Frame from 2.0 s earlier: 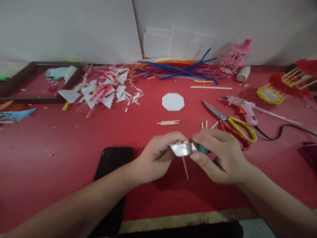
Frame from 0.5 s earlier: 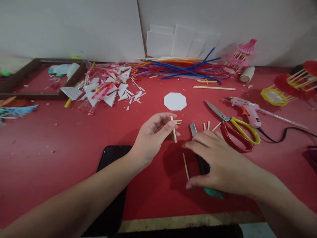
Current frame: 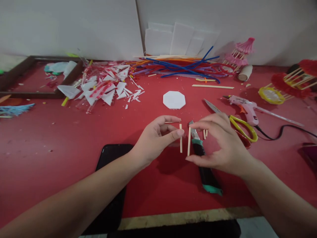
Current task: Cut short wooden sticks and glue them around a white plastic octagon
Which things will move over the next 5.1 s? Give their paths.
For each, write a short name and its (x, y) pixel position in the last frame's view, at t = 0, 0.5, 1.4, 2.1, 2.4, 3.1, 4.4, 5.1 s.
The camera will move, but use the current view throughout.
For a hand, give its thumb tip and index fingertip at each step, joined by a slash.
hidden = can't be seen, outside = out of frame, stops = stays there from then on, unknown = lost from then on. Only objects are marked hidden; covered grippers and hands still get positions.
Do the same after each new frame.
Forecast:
short wooden stick: (181, 138) (183, 143) (187, 146) (207, 123) (215, 129) hidden hidden hidden
short wooden stick: (189, 141) (185, 144) (189, 146) (209, 123) (214, 129) (191, 129) (189, 136) (189, 143)
short wooden stick: (171, 121) (171, 121) (171, 121) (171, 121) (171, 121) (173, 131) (186, 136) (187, 143)
left hand: (187, 131)/(180, 123) (189, 137)/(178, 123) (188, 132)/(181, 125) (179, 125)/(176, 125) (169, 121)/(170, 119) (168, 131)/(168, 131) (194, 140)/(187, 136) (196, 148)/(186, 142)
right hand: (186, 154)/(191, 131) (181, 165)/(184, 129) (182, 161)/(185, 132) (203, 133)/(207, 115) (209, 136)/(214, 121) (188, 139)/(191, 119) (182, 149)/(188, 121) (183, 157)/(185, 127)

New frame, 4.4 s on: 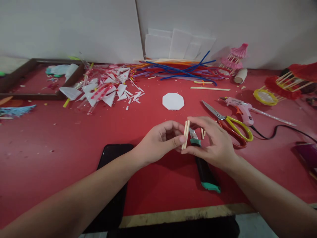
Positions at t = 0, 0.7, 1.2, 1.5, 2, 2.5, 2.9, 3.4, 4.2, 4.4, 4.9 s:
green and black utility knife: (202, 161) (202, 161) (202, 161) (202, 161) (202, 161) (202, 161) (202, 161) (209, 159) (203, 136) (202, 139) (202, 140)
short wooden stick: (187, 135) (188, 141) (189, 144) (187, 143) (186, 143) (186, 145) (186, 172) stops
short wooden stick: (184, 135) (185, 141) (186, 144) (185, 144) (185, 144) (173, 126) (172, 126) (167, 123) (176, 135) (180, 130) (180, 131)
left hand: (192, 138)/(186, 135) (194, 146)/(185, 141) (197, 145)/(186, 146) (194, 147)/(185, 146) (195, 147)/(184, 145) (180, 126)/(176, 129) (174, 123)/(177, 124) (169, 119)/(175, 124) (180, 129)/(179, 134) (180, 131)/(180, 134) (183, 132)/(180, 136)
right hand: (181, 148)/(186, 121) (182, 155)/(184, 127) (181, 157)/(186, 130) (181, 158)/(184, 129) (181, 159)/(184, 129) (184, 164)/(184, 134) (194, 181)/(189, 147) (198, 146)/(207, 149) (194, 143)/(187, 136) (194, 144)/(186, 140) (194, 146)/(186, 141)

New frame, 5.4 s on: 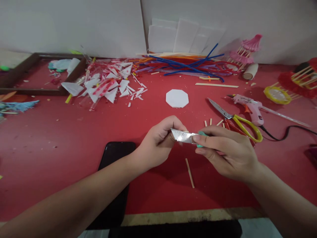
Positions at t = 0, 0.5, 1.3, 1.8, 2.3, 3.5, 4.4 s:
green and black utility knife: (209, 141) (212, 140) (209, 142) (208, 142) (221, 129) (235, 113) (210, 135)
short wooden stick: (185, 132) (184, 131) (183, 128) (182, 128) (178, 122) (174, 123) (181, 129)
left hand: (189, 132)/(184, 138) (190, 128)/(180, 133) (185, 129)/(183, 133) (189, 128)/(182, 135) (182, 119)/(181, 132) (180, 120)/(175, 136) (186, 128)/(187, 132)
right hand: (198, 147)/(192, 143) (194, 142)/(189, 136) (193, 146)/(188, 138) (191, 145)/(186, 138) (204, 132)/(201, 124) (214, 115)/(211, 107) (195, 138)/(188, 125)

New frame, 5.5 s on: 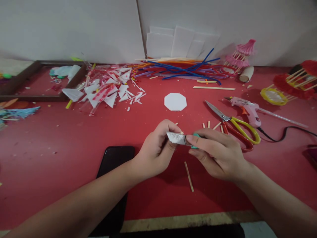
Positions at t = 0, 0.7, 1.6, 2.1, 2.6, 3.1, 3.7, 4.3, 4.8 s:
green and black utility knife: (203, 143) (203, 145) (204, 146) (219, 127) (218, 132) (214, 149) (211, 139) (206, 147) (207, 149)
short wooden stick: (180, 134) (182, 137) (182, 137) (186, 153) (173, 130) (188, 143) (185, 141) (187, 141) (188, 141)
left hand: (180, 137)/(181, 138) (179, 139)/(183, 142) (183, 139)/(183, 142) (187, 147)/(184, 154) (178, 122)/(173, 127) (188, 144)/(187, 142) (186, 141)/(185, 147) (183, 145)/(189, 148) (182, 147)/(189, 149)
right hand: (192, 150)/(186, 141) (194, 152)/(187, 144) (195, 152)/(188, 144) (207, 131)/(201, 125) (198, 136)/(203, 121) (200, 145)/(195, 144) (199, 150)/(198, 135) (193, 154)/(192, 145) (195, 155)/(193, 147)

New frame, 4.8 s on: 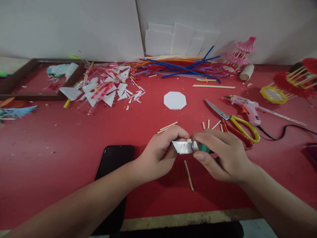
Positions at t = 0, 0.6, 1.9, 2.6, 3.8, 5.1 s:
green and black utility knife: (207, 147) (207, 146) (207, 149) (248, 121) (205, 148) (220, 158)
short wooden stick: (188, 140) (188, 140) (188, 142) (181, 140) (183, 140) (185, 138)
left hand: (182, 146)/(189, 148) (184, 144)/(189, 148) (178, 146)/(188, 148) (185, 144)/(185, 153) (172, 144)/(185, 147) (187, 138)/(189, 148)
right hand: (194, 154)/(192, 146) (195, 150)/(193, 145) (193, 155)/(191, 147) (230, 111)/(223, 113) (190, 153)/(192, 148) (196, 149)/(188, 139)

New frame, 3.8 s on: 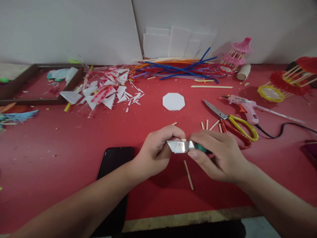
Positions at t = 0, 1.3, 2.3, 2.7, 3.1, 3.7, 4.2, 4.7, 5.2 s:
green and black utility knife: (203, 147) (217, 157) (205, 147) (223, 127) (219, 132) (205, 171) (205, 171) (205, 170) (207, 145)
short wooden stick: (182, 140) (184, 138) (182, 141) (207, 128) (193, 139) (194, 137) (200, 128) stops
left hand: (171, 144)/(183, 147) (186, 138)/(187, 148) (190, 135)/(182, 138) (183, 140)/(183, 137) (168, 134)/(169, 131) (161, 133)/(166, 134) (152, 140)/(162, 135) (153, 140)/(163, 134) (155, 142)/(164, 139)
right hand: (189, 152)/(191, 148) (195, 149)/(186, 139) (182, 155)/(182, 131) (201, 135)/(210, 120) (203, 137)/(208, 126) (199, 133)/(191, 133) (199, 130)/(194, 129) (190, 162)/(195, 157) (184, 160)/(193, 158)

